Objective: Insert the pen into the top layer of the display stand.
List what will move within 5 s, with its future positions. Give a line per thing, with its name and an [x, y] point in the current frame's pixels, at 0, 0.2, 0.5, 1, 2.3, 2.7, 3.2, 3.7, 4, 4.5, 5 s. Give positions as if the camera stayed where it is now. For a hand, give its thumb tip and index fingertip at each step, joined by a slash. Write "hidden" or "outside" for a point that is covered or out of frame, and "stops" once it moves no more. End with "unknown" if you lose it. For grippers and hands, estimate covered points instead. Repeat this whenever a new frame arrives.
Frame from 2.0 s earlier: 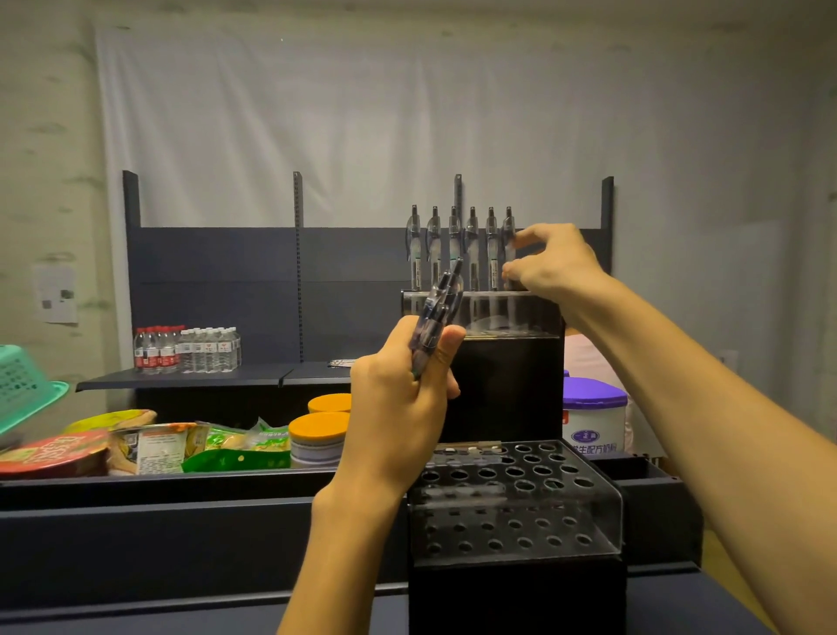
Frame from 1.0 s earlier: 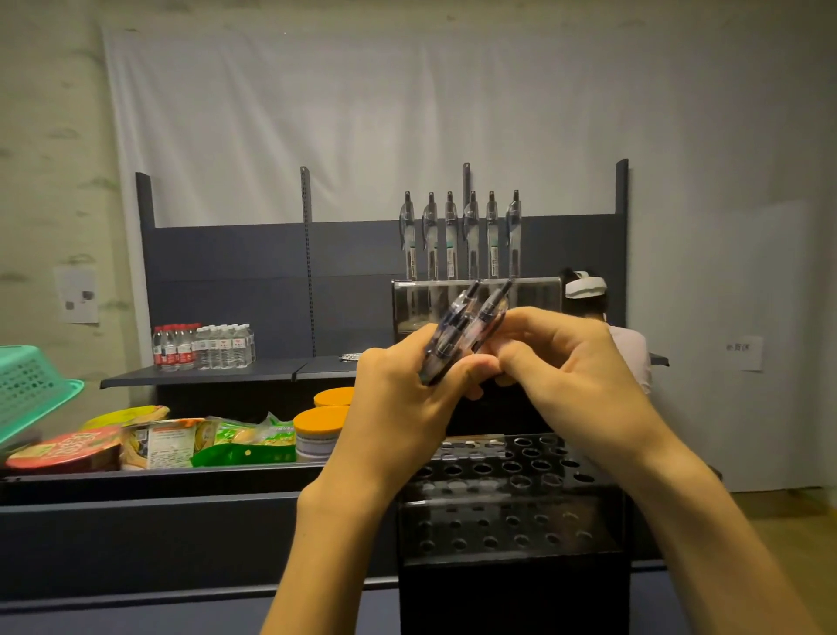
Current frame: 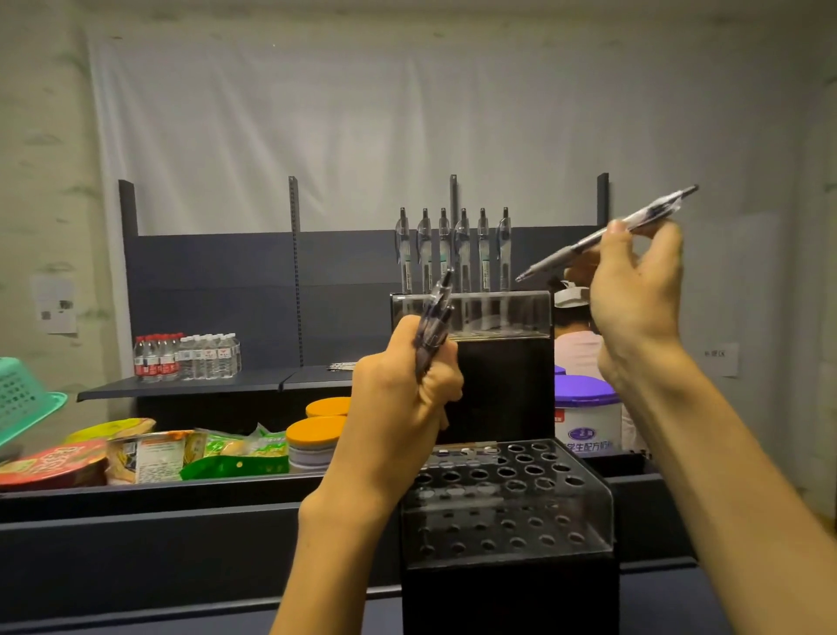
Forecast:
small bunch of gray pens: [433, 323] [434, 323] [428, 320] [434, 324] [413, 331] hidden hidden hidden hidden hidden hidden
gray retractable pen: [608, 233] [564, 224] [538, 216] [515, 240] [504, 249] stops
gray retractable pen: hidden hidden hidden hidden [465, 306] [523, 273] [539, 216] [484, 236] [493, 237] [490, 237] [485, 251]
gray retractable pen: hidden hidden hidden hidden hidden [418, 332] [423, 346] stops
left hand: [451, 338]/[450, 359] [449, 337]/[454, 356] [448, 335]/[450, 350] [455, 342]/[451, 342] [463, 338]/[450, 334] [448, 332]/[434, 365] [448, 340]/[411, 392] [442, 340]/[413, 387] [440, 339]/[415, 387] [451, 340]/[425, 388] [448, 339]/[424, 384]
right hand: [625, 218]/[626, 219] [572, 212]/[574, 207] [540, 198]/[540, 195] [508, 237]/[516, 233] [457, 297]/[450, 327] [556, 233]/[541, 250] [565, 174]/[556, 176] [475, 209]/[490, 221] [480, 220]/[504, 233] [490, 223]/[502, 223] [452, 244]/[486, 251]

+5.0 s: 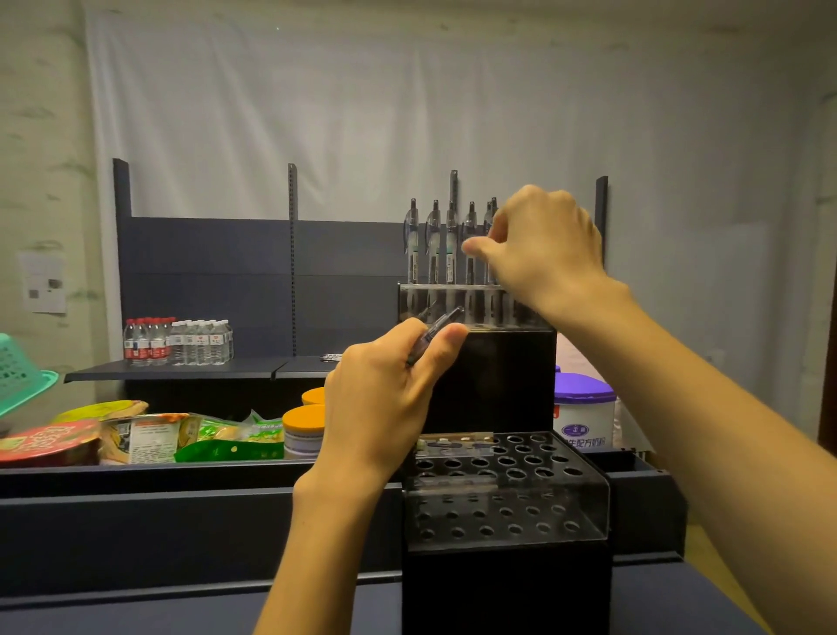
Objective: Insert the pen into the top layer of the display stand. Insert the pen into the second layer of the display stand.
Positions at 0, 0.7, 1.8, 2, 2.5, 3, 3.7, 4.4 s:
gray retractable pen: [433, 334] [417, 319] [487, 213] [490, 240] hidden hidden hidden hidden
left hand: [456, 327]/[429, 372] [440, 327]/[411, 342] [399, 326]/[388, 325] [394, 318]/[384, 319] [341, 351]/[330, 354] outside unknown
right hand: [459, 235]/[492, 244] [410, 309]/[412, 329] [490, 164]/[497, 167] [489, 221]/[491, 224] [363, 237]/[387, 255] outside unknown

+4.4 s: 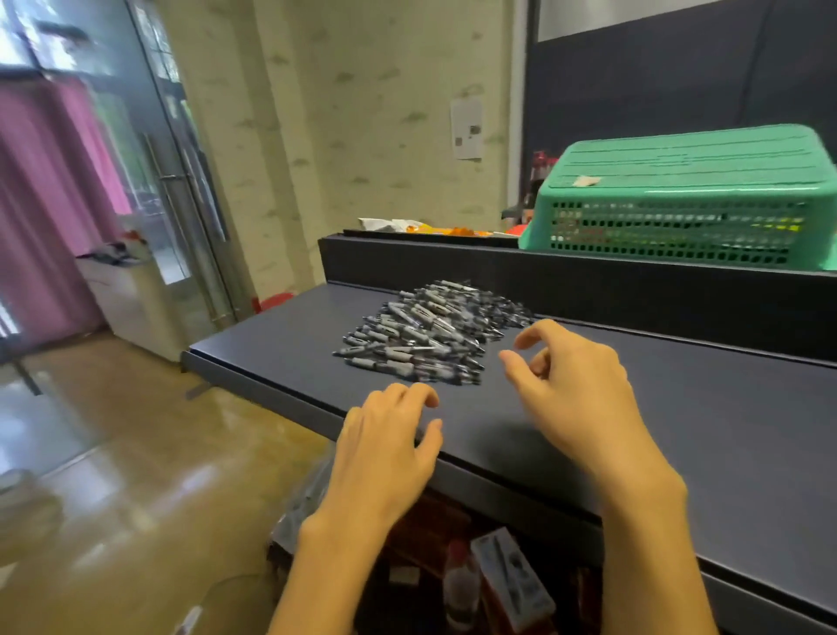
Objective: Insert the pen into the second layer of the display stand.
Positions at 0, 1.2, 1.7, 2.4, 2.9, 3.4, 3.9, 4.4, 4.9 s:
bunch of gray pens: hidden [386, 349] [400, 358] [414, 361] [429, 363] [440, 362] [442, 359] [454, 337] [532, 339]
gray retractable pen: hidden hidden hidden hidden hidden hidden hidden [470, 367] [554, 373]
left hand: [443, 413]/[440, 397] [356, 346]/[362, 328] [389, 346]/[419, 335] [406, 371]/[438, 335] [422, 375]/[431, 357] [426, 370]/[437, 349] [431, 369]/[450, 346] [447, 333]/[463, 305] [520, 335]/[545, 293]
right hand: [501, 349]/[511, 343] [478, 362]/[479, 369] [484, 348]/[485, 355] [484, 341]/[487, 349] [489, 349]/[493, 359] [491, 368]/[493, 379] [490, 390]/[493, 403] [506, 381]/[510, 394] [645, 385]/[673, 397]

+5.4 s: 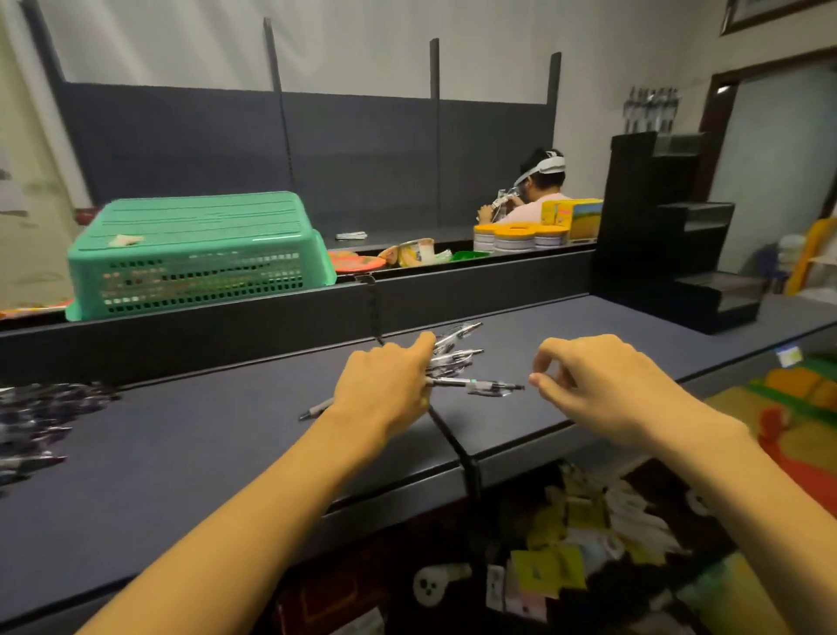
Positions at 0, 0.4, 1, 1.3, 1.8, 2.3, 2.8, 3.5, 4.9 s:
bunch of gray pens: [435, 367] [581, 316] [688, 245] [728, 215] [727, 181] [701, 165] [688, 167] [688, 179] [686, 160]
gray retractable pen: [464, 384] [607, 334] [714, 263] [777, 224] [767, 182] [739, 150] [732, 92] [673, 96] [683, 108]
left hand: [425, 366]/[426, 338] [574, 315]/[574, 290] [686, 255]/[675, 241] [731, 226]/[723, 209] [730, 194]/[721, 179] [703, 176]/[696, 159] [686, 183]/[684, 161] [686, 186]/[683, 165] [686, 163]/[678, 148]
right hand: [524, 372]/[532, 370] [657, 330]/[658, 331] [768, 263]/[757, 255] [796, 228]/[780, 222] [768, 177]/[755, 182] [745, 140]/[725, 148] [732, 86]/[726, 89] [673, 91]/[664, 93] [696, 134]/[690, 138]

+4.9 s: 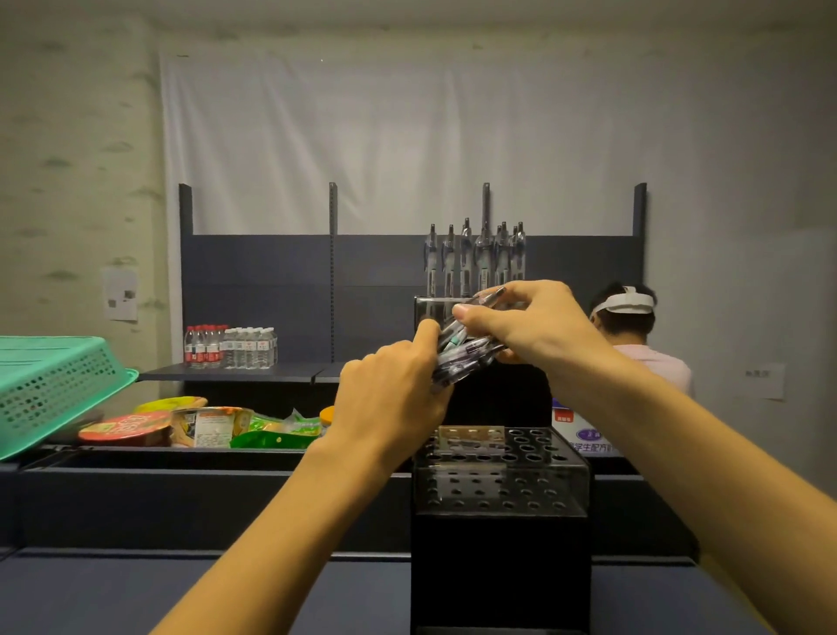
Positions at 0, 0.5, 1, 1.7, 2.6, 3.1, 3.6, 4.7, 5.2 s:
bunch of gray pens: [460, 354] [431, 363] [485, 383] [471, 382] [443, 322] [449, 332] [465, 360] [455, 361] [470, 357]
gray retractable pen: [471, 318] [495, 275] [485, 240] [446, 253] [448, 260] stops
gray retractable pen: hidden hidden hidden hidden [451, 286] [474, 274] [485, 234] [431, 254] [432, 259]
left hand: [457, 361]/[440, 330] [426, 377]/[415, 351] [475, 386]/[471, 365] [468, 392]/[464, 370] [433, 333]/[427, 312] [441, 346]/[428, 332] [453, 368]/[447, 349] [443, 375]/[435, 360] [458, 369]/[450, 353]
right hand: [455, 308]/[467, 312] [528, 242]/[516, 255] [506, 205]/[502, 204] [436, 238]/[456, 238] [441, 245]/[457, 265] [469, 247]/[467, 270] [498, 193]/[512, 206] [421, 226]/[437, 200] [431, 242]/[438, 212]

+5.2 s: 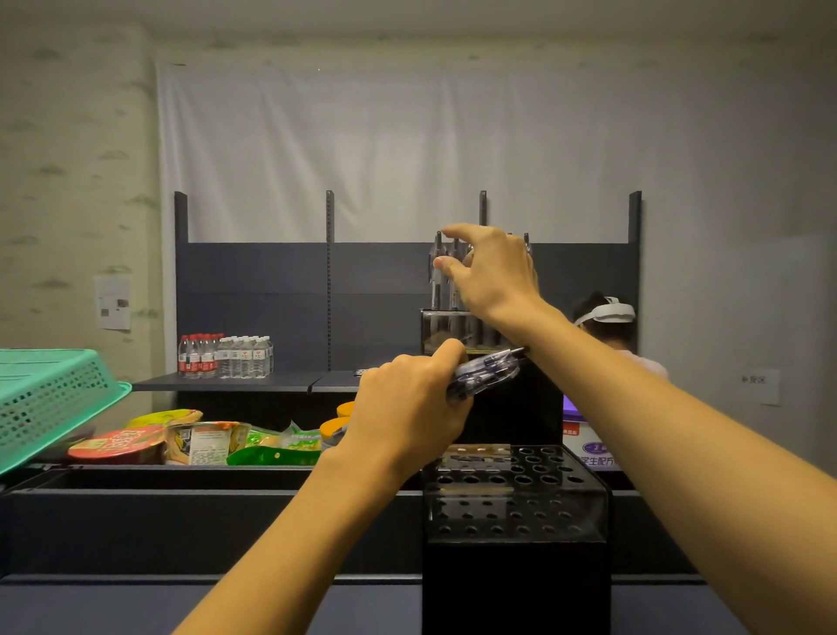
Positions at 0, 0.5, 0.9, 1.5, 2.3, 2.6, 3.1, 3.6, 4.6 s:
bunch of gray pens: [480, 373] [503, 371] [490, 369] [488, 376] [487, 390] [483, 396] [488, 377] [491, 368] [497, 370]
gray retractable pen: hidden hidden hidden [503, 361] [502, 356] [524, 350] [567, 323] [593, 250] [551, 257]
left hand: [469, 386]/[459, 369] [495, 373]/[484, 359] [484, 380]/[481, 362] [497, 392]/[490, 360] [510, 407]/[500, 370] [491, 408]/[494, 387] [499, 390]/[496, 367] [502, 383]/[500, 363] [511, 386]/[509, 360]
right hand: [437, 253]/[443, 223] [509, 286]/[503, 300] [544, 315]/[508, 330] [496, 378]/[487, 355] [504, 350]/[494, 351] [543, 325]/[533, 335] [617, 293]/[593, 295] [629, 219]/[624, 215] [554, 221]/[554, 221]

